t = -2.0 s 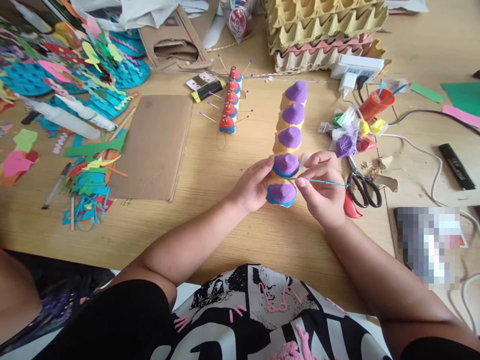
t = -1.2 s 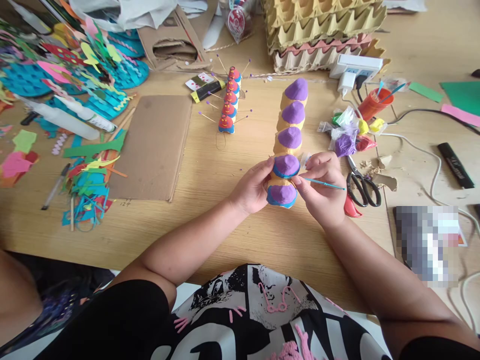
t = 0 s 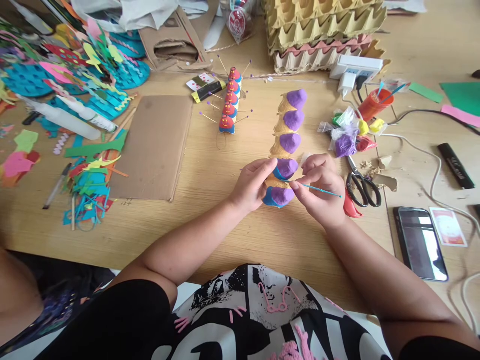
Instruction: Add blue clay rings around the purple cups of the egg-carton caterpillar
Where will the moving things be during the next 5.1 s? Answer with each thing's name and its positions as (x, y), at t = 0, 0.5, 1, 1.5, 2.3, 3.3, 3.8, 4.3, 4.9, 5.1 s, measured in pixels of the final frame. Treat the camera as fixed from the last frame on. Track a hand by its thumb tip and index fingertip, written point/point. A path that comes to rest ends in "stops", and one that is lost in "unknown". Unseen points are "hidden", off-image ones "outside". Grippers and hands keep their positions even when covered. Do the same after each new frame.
left hand: (282, 151)/(278, 170) (284, 154)/(278, 172) (280, 149)/(279, 172) (276, 146)/(277, 172) (279, 150)/(277, 174) (274, 147)/(279, 164) (274, 144)/(281, 163) (275, 147)/(283, 166) (279, 146)/(282, 172) (280, 147)/(278, 175)

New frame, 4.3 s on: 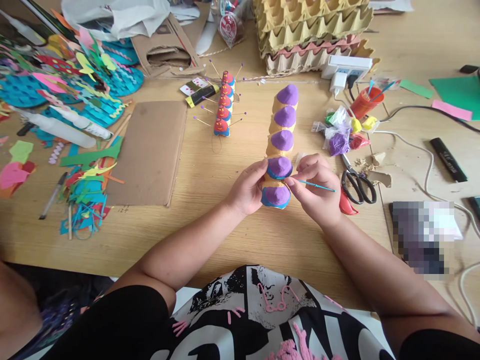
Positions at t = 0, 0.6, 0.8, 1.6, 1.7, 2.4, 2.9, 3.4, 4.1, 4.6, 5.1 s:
egg-carton strip with purple cups: (282, 144) (279, 150) (277, 152) (278, 153) (277, 153) (278, 154) (278, 154) (278, 152) (283, 146) stops
left hand: (268, 148)/(276, 167) (270, 147)/(276, 173) (272, 149)/(272, 176) (279, 160)/(272, 177) (278, 159)/(273, 176) (277, 160)/(275, 177) (275, 160)/(276, 175) (271, 154)/(272, 175) (269, 146)/(280, 167) (272, 150)/(283, 164) (264, 143)/(288, 163)

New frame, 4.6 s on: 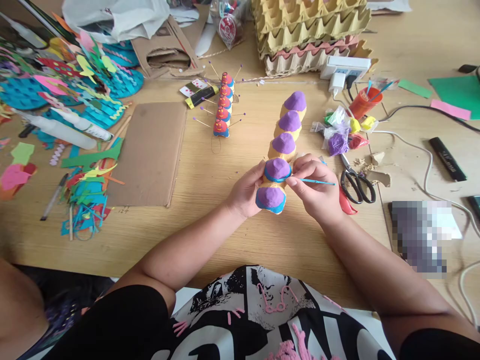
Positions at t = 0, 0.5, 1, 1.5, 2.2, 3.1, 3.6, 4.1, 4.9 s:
egg-carton strip with purple cups: (283, 148) (283, 149) (284, 150) (283, 150) (280, 146) (285, 153) (285, 156) stops
thin blue sculpting stick: (311, 181) (315, 182) (315, 183) (317, 181) (311, 168) (312, 181) (309, 182) (306, 185) (302, 185)
left hand: (271, 150)/(282, 164) (263, 144)/(287, 163) (264, 149)/(285, 162) (262, 146)/(285, 161) (262, 147)/(278, 160) (275, 149)/(280, 171) (280, 157)/(274, 181) (279, 161)/(269, 184) (278, 164)/(265, 188)
right hand: (284, 180)/(294, 185) (287, 183)/(298, 186) (287, 182)/(296, 186) (290, 179)/(299, 183) (301, 161)/(290, 168) (278, 186)/(281, 167) (273, 191)/(283, 171) (271, 194)/(280, 174) (268, 194)/(282, 177)

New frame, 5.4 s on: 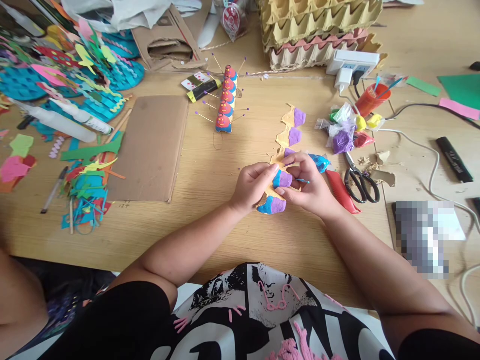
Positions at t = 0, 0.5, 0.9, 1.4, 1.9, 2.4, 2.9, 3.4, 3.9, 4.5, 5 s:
egg-carton strip with purple cups: (286, 155) (286, 155) (287, 155) (290, 151) (284, 136) (286, 138) (291, 139) (287, 140) stops
thin blue sculpting stick: (302, 181) (301, 183) (301, 183) (310, 181) (315, 169) (315, 169) (314, 170) (313, 170) (316, 177) stops
left hand: (285, 162)/(275, 183) (285, 163)/(272, 186) (286, 165)/(271, 187) (284, 160)/(277, 181) (268, 141)/(282, 160) (272, 142)/(285, 161) (276, 147)/(284, 164) (273, 143)/(285, 162) stops
right hand: (273, 192)/(284, 167) (271, 195)/(283, 169) (272, 194)/(281, 171) (289, 177)/(291, 165) (300, 162)/(301, 180) (296, 166)/(301, 177) (299, 161)/(306, 179) (292, 171)/(290, 177) (282, 179)/(287, 179) (283, 178)/(286, 179) (286, 176)/(289, 178)

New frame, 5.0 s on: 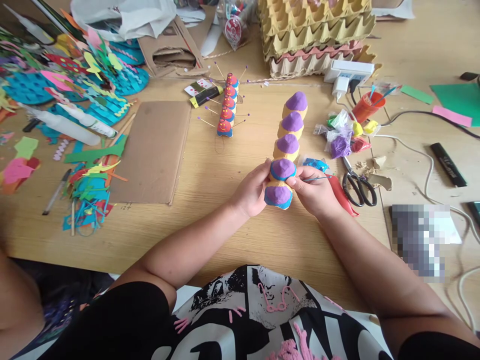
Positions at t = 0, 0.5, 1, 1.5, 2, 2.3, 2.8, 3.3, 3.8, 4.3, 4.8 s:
egg-carton strip with purple cups: (287, 148) (288, 146) (289, 144) (280, 159) (277, 163) stops
thin blue sculpting stick: (315, 178) hidden hidden hidden (291, 178) hidden hidden hidden hidden hidden hidden
small plastic bag of blue clay: (315, 165) (315, 165) (315, 165) (315, 165) (315, 165) (315, 165) (308, 168) (299, 170) (304, 174) stops
left hand: (274, 146)/(287, 168) (275, 151)/(282, 167) (274, 154)/(273, 154) (272, 156)/(276, 161) (269, 160)/(270, 161) (261, 158)/(259, 153) (264, 160)/(260, 154) (278, 170)/(278, 161) (278, 171)/(277, 166) (281, 173)/(282, 169) (279, 172)/(283, 168)
right hand: (285, 180)/(288, 182) (294, 164)/(303, 180) (300, 158)/(306, 175) (286, 160)/(295, 178) (290, 178)/(286, 181) (300, 168)/(311, 155) (297, 169)/(307, 162) (285, 177)/(285, 150) (285, 180)/(278, 157) (285, 182)/(276, 161) (285, 177)/(284, 153)

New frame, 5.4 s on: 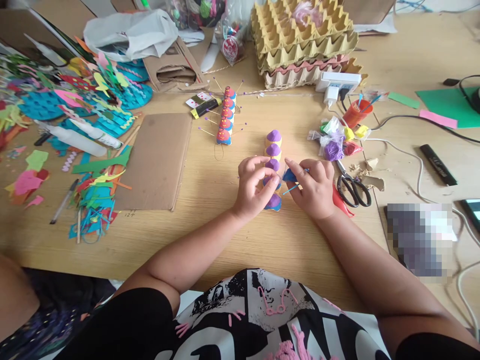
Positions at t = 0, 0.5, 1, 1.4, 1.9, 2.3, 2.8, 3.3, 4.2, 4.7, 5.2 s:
thin blue sculpting stick: (289, 190) (288, 197) (291, 195) (290, 196) (297, 198) (291, 198) (289, 204) (293, 192) hidden hidden hidden
small plastic bag of blue clay: (289, 176) (287, 181) (291, 179) (291, 180) (295, 181) (290, 166) (290, 170) (291, 181) (294, 174) (292, 182) (293, 174)
right hand: (287, 177)/(280, 156) (282, 182)/(275, 163) (286, 179)/(281, 158) (288, 179)/(281, 162) (284, 188)/(293, 176) (277, 189)/(286, 191) (279, 184)/(289, 196) (275, 189)/(285, 165) (282, 181)/(289, 173) (280, 187)/(286, 189) (282, 179)/(284, 168)

